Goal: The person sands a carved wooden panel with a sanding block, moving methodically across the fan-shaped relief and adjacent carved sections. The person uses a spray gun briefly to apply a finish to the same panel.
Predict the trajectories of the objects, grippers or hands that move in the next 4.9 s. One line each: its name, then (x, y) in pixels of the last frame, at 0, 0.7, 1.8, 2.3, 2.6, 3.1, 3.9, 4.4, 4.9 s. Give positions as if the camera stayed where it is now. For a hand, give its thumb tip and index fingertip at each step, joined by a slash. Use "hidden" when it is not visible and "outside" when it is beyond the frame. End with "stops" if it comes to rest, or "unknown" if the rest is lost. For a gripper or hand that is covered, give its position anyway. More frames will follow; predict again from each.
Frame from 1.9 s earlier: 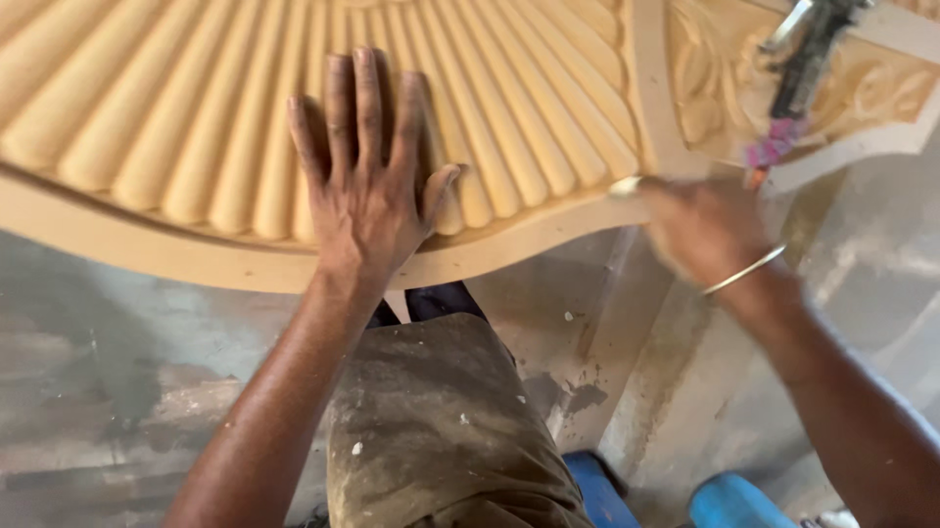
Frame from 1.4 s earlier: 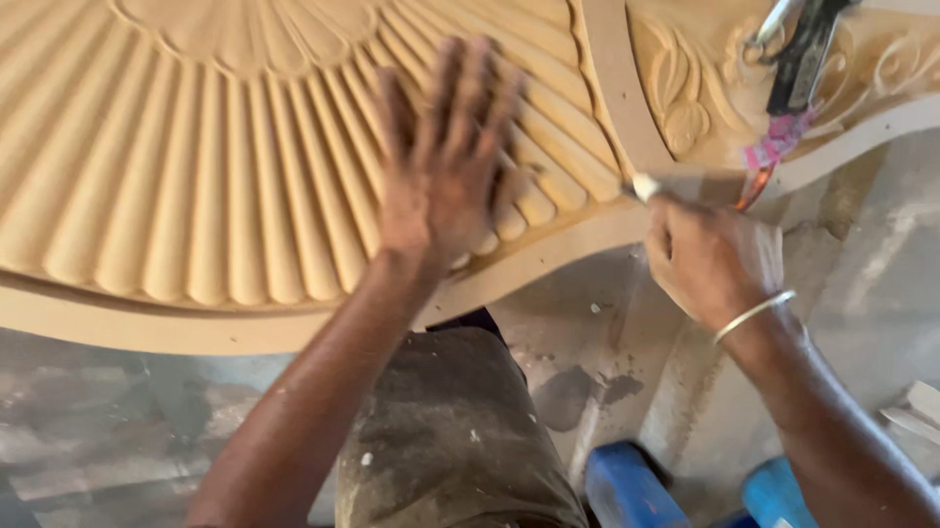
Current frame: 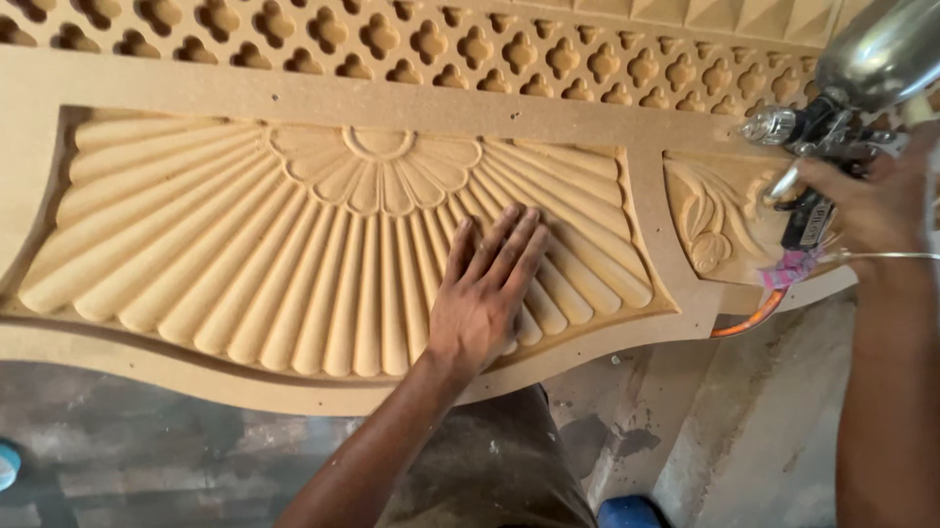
metal spray gun with orange hose: (837, 129) (741, 205) (697, 294) (626, 260) (521, 318) (398, 285) (374, 353) (500, 216) (677, 214)
left hand: (502, 290)/(537, 222) (488, 258)/(497, 191) (454, 337)/(485, 290) (368, 332)/(375, 276) (351, 356)/(346, 307) (251, 416)/(235, 369) (310, 391)/(315, 344) (396, 304)/(388, 247) (475, 237)/(481, 168)
right hand: (812, 163)/(835, 138) (710, 231)/(709, 193) (657, 335)/(650, 317) (595, 301)/(598, 276) (515, 361)/(519, 329) (390, 330)/(391, 319) (393, 400)/(396, 350) (491, 254)/(482, 235) (653, 248)/(653, 242)

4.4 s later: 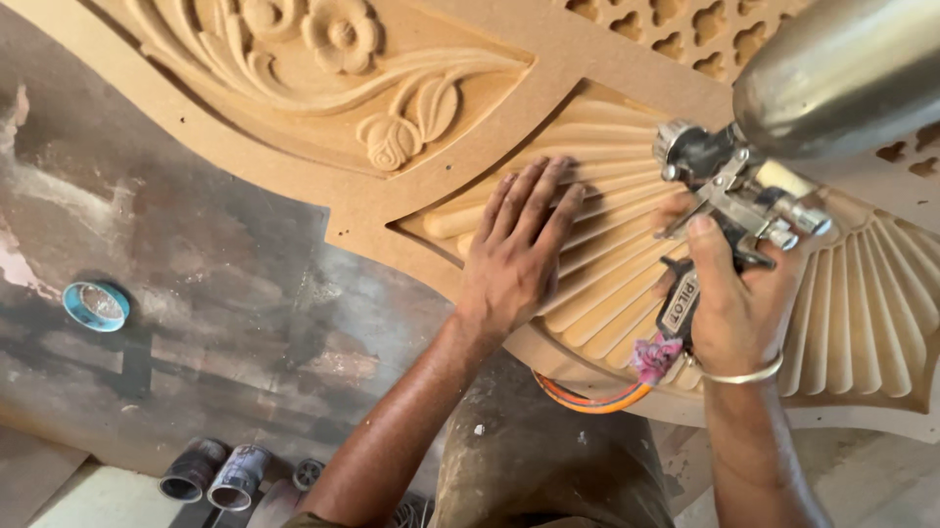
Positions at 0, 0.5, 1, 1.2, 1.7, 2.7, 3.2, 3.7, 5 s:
metal spray gun with orange hose: (745, 179) (865, 255) (713, 345) (840, 343) (793, 377) (908, 252) (872, 307) outside (886, 359)
left hand: (547, 244)/(570, 183) (657, 203)/(699, 134) (621, 241)/(676, 194) (612, 252)/(665, 207) (669, 319)/(725, 292) (659, 249)/(733, 211) (720, 312)/(761, 268) (709, 324)/(764, 291) (835, 199)/(855, 201)
right hand: (701, 217)/(693, 197) (834, 278)/(834, 272) (704, 367)/(706, 342) (816, 347)/(836, 332) (782, 390)/(777, 380) (872, 277)/(884, 264) (870, 335)/(835, 321) outside (934, 274)/outside

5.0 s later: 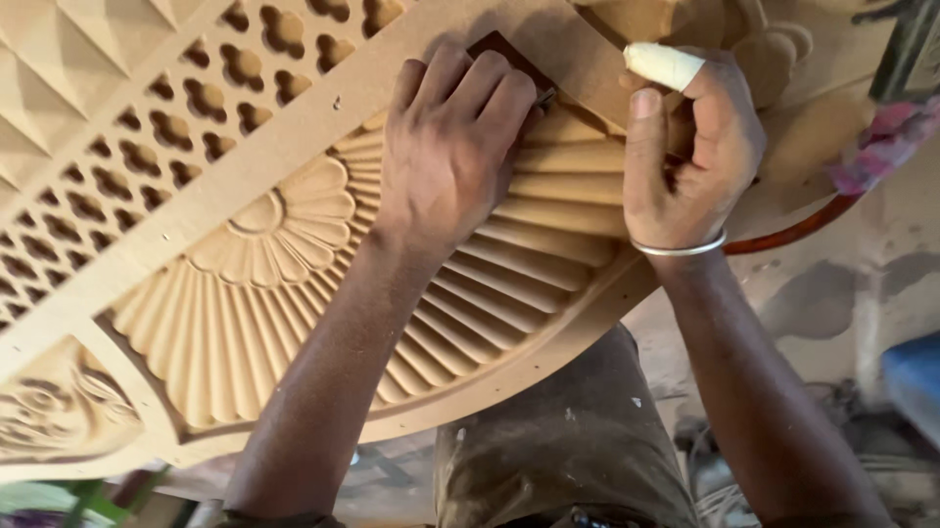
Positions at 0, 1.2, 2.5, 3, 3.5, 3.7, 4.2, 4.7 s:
small dark sanding piece: (545, 98) hidden (472, 68) (394, 221) (483, 220) (504, 129) hidden hidden
left hand: (507, 102)/(513, 93) (565, 27)/outside (463, 62)/(494, 27) (433, 196)/(440, 186) (455, 305)/(433, 262) (431, 293)/(408, 233) (437, 289)/(413, 228) (447, 272)/(421, 220)
right hand: (650, 87)/(647, 63) outside/(735, 16) outside/(752, 0) (672, 145)/(661, 126) (483, 239)/(494, 207) (537, 155)/(535, 145) (449, 127)/(442, 139) (494, 179)/(486, 181)

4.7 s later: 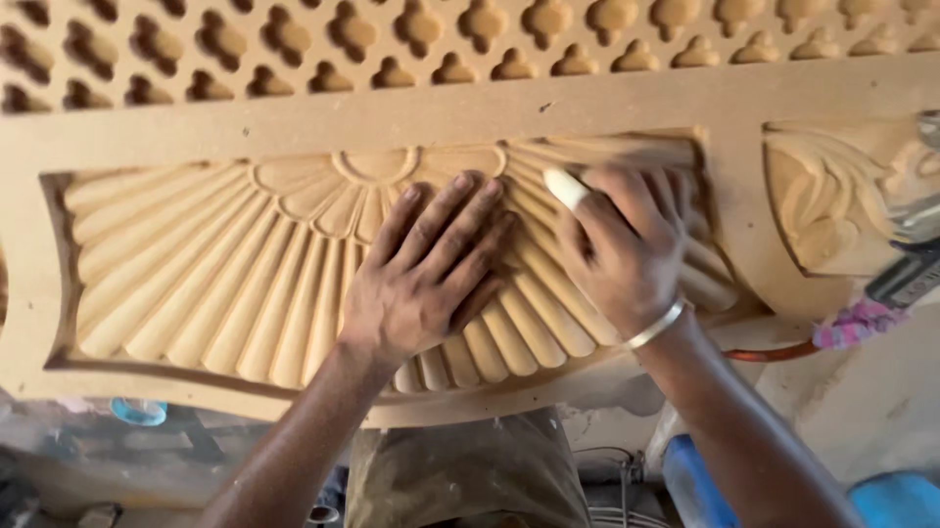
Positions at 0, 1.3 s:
left hand: (499, 270)/(499, 208) (473, 231)/(438, 170)
right hand: (586, 204)/(586, 204) (508, 141)/(530, 155)

